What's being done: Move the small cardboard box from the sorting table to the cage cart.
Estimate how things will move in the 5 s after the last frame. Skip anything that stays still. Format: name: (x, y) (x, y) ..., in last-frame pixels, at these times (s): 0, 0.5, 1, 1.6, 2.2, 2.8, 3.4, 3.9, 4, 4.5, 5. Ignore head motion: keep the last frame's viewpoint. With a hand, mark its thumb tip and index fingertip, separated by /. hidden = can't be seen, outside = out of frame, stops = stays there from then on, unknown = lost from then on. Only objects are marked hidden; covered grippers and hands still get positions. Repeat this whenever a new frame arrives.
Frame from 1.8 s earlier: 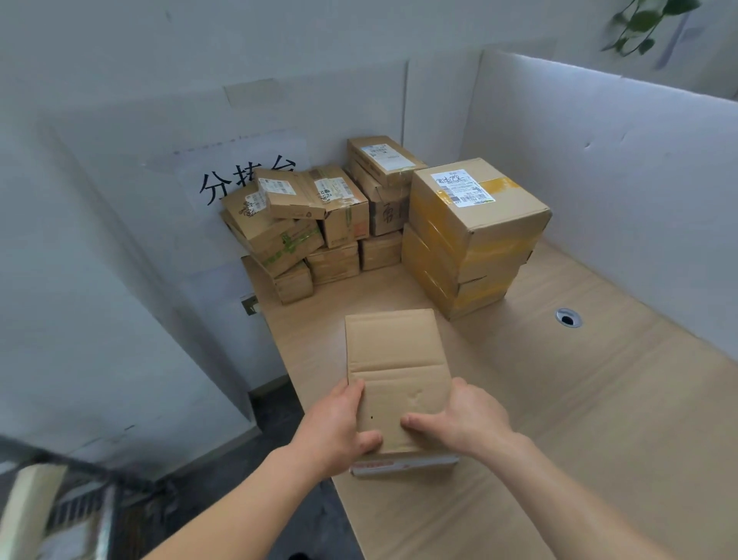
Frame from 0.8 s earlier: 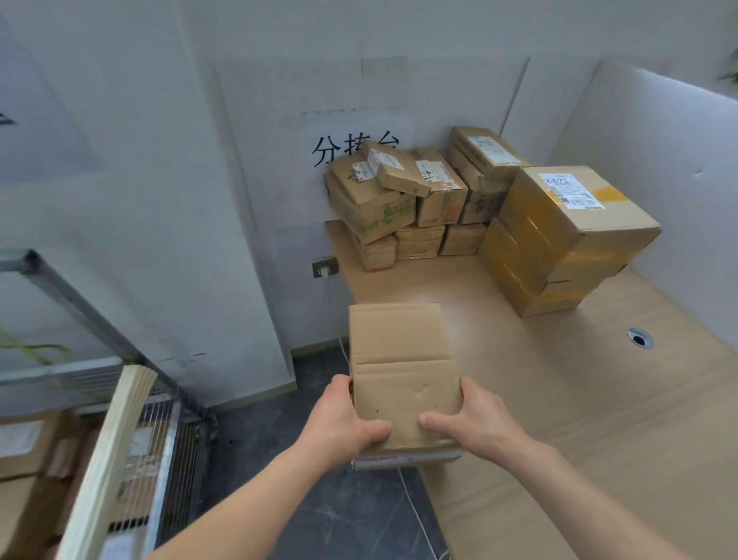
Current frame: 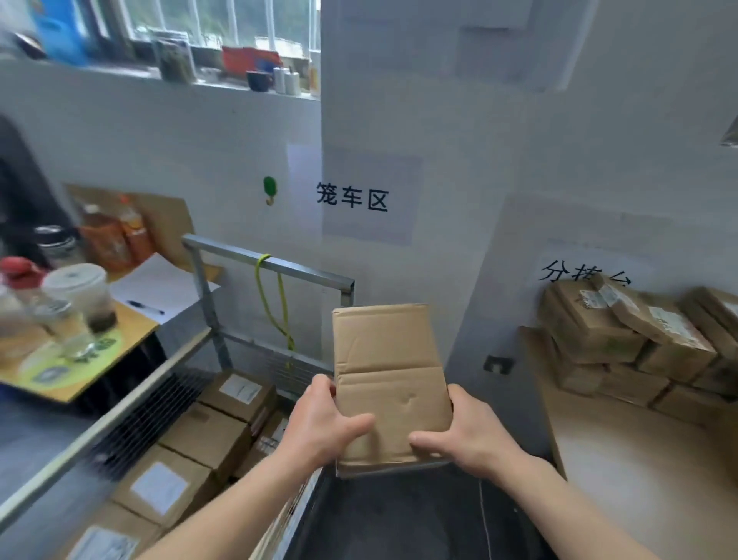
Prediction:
plain brown cardboard box: (390, 383) (298, 382) (166, 408) outside (35, 440) (145, 484) (177, 533) (175, 556) outside outside (165, 532)
left hand: (373, 419)/(343, 400) (285, 416)/(249, 411) (174, 449)/(129, 443) (33, 450)/(2, 448) (54, 498)/(4, 503) (163, 547)/(122, 542) outside outside outside outside outside
right hand: (410, 441)/(429, 408) (339, 390)/(339, 364) (258, 396)/(247, 367) (123, 400)/(129, 367) (126, 448)/(118, 425) (204, 485)/(186, 467) (212, 528)/(211, 518) (211, 548)/(211, 540) (212, 552)/(212, 541) (211, 544)/(220, 541) (190, 518)/(201, 501)

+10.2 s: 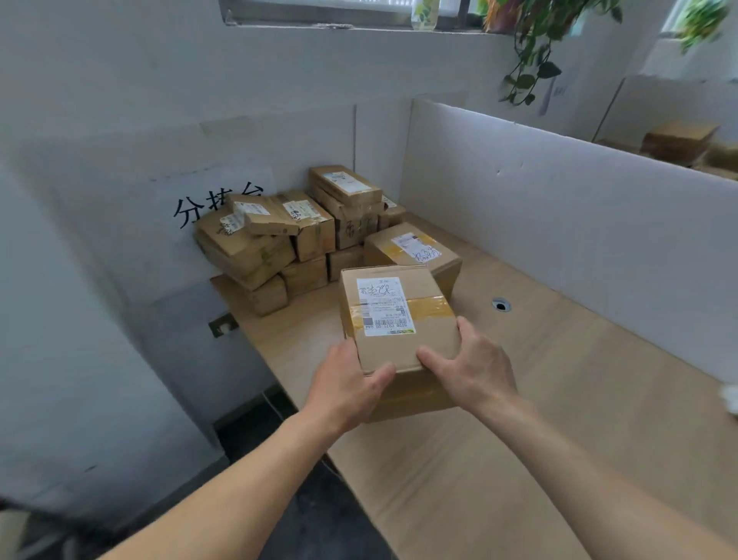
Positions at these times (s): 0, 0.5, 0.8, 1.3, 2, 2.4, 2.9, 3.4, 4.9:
yellow-taped box with white side-set label: (400, 318) (386, 408) (388, 410) (374, 410) (75, 467) outside outside hidden outside
left hand: (395, 362)/(384, 337) (378, 470)/(376, 442) (374, 463)/(364, 448) (368, 450)/(336, 443) outside outside unknown
right hand: (419, 345)/(440, 330) (407, 447)/(425, 415) (412, 422)/(419, 414) (403, 404)/(402, 405) (127, 493)/(138, 429) outside outside outside outside

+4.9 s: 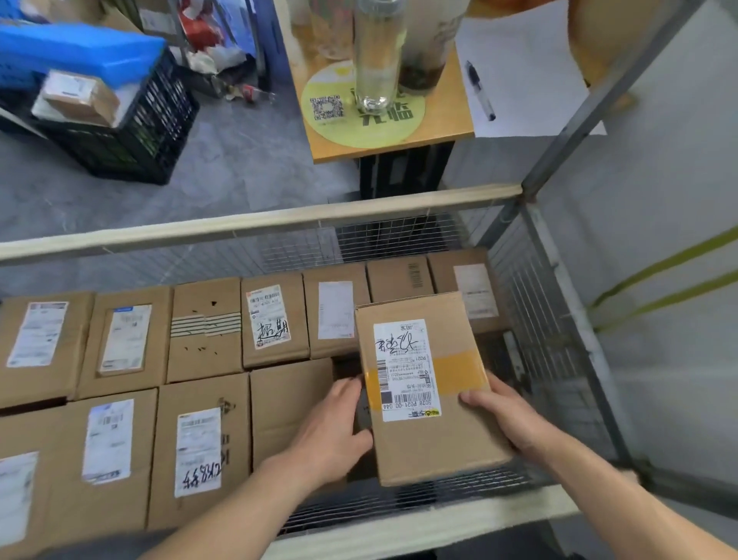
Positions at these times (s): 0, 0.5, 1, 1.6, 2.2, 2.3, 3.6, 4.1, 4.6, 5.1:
yellow-taped box with white side-set label: (429, 384) (417, 414) (401, 416) (385, 415) (397, 414) stops
left hand: (374, 429)/(369, 372) (369, 447)/(368, 418) (355, 448)/(353, 425) (352, 436)/(341, 406) (363, 400)/(351, 355) (373, 384)/(366, 328) unknown
right hand: (457, 397)/(449, 375) (438, 419)/(446, 397) (419, 420)/(424, 405) (411, 416)/(414, 401) (414, 373)/(439, 331) (426, 360)/(457, 311) unknown

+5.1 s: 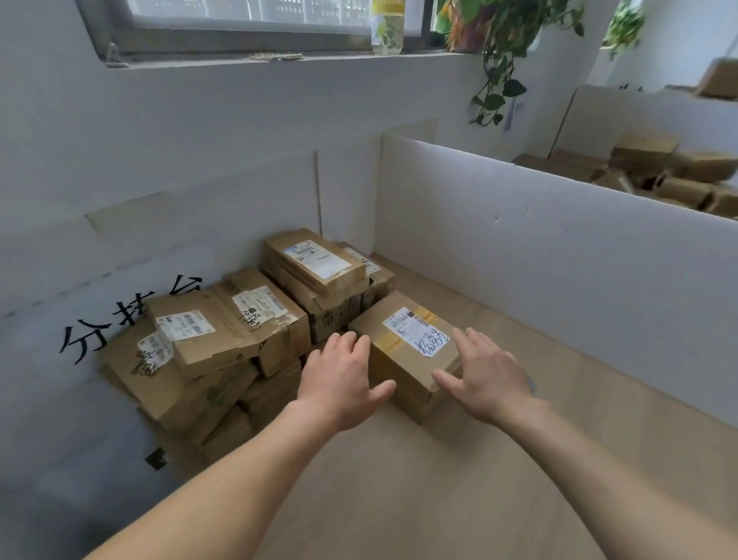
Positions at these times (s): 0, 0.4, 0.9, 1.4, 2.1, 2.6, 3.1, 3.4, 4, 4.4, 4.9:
yellow-taped box with large handwriting on label: (412, 341) (412, 341) (407, 341) (416, 362) (424, 441) (371, 527) outside outside outside hidden hidden
left hand: (394, 375)/(367, 333) (397, 362)/(375, 329) (396, 362)/(376, 334) (410, 391)/(389, 364) (422, 516)/(397, 475) outside outside outside outside unknown
right hand: (433, 366)/(450, 330) (422, 353)/(439, 333) (416, 356)/(436, 324) (421, 391)/(455, 358) (446, 511)/(475, 466) outside/(405, 525) outside outside outside unknown

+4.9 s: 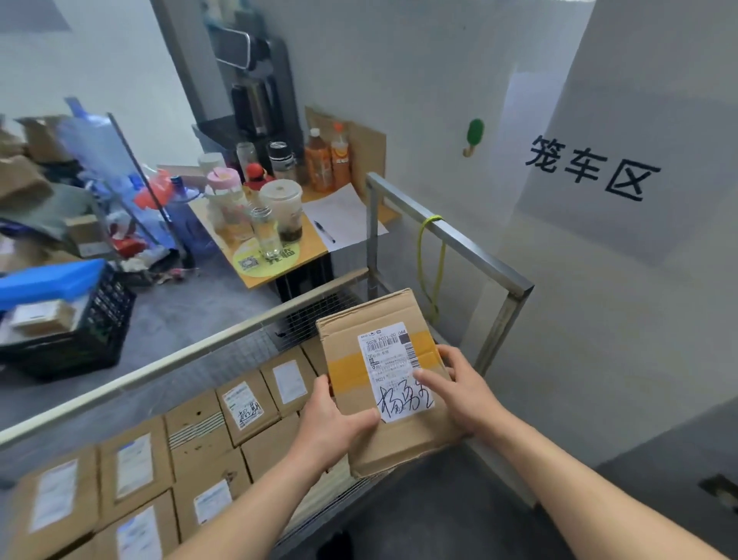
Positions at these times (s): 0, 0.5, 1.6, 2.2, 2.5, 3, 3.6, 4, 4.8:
yellow-taped box with large handwriting on label: (385, 379) (362, 331) (395, 369) (394, 384) (396, 394) stops
left hand: (381, 414)/(348, 381) (357, 357)/(331, 339) (394, 391)/(370, 377) (390, 404)/(370, 389) (386, 421)/(375, 405) (384, 423)/(367, 406) (371, 380)/(356, 363) (345, 333)/(332, 308) (411, 297)/(389, 249)
right hand: (410, 372)/(422, 351) (382, 332)/(393, 313) (405, 367)/(410, 353) (400, 383)/(404, 371) (405, 396)/(405, 382) (410, 391)/(408, 377) (387, 365)/(395, 353) (361, 327)/(373, 303) (423, 296)/(448, 252)

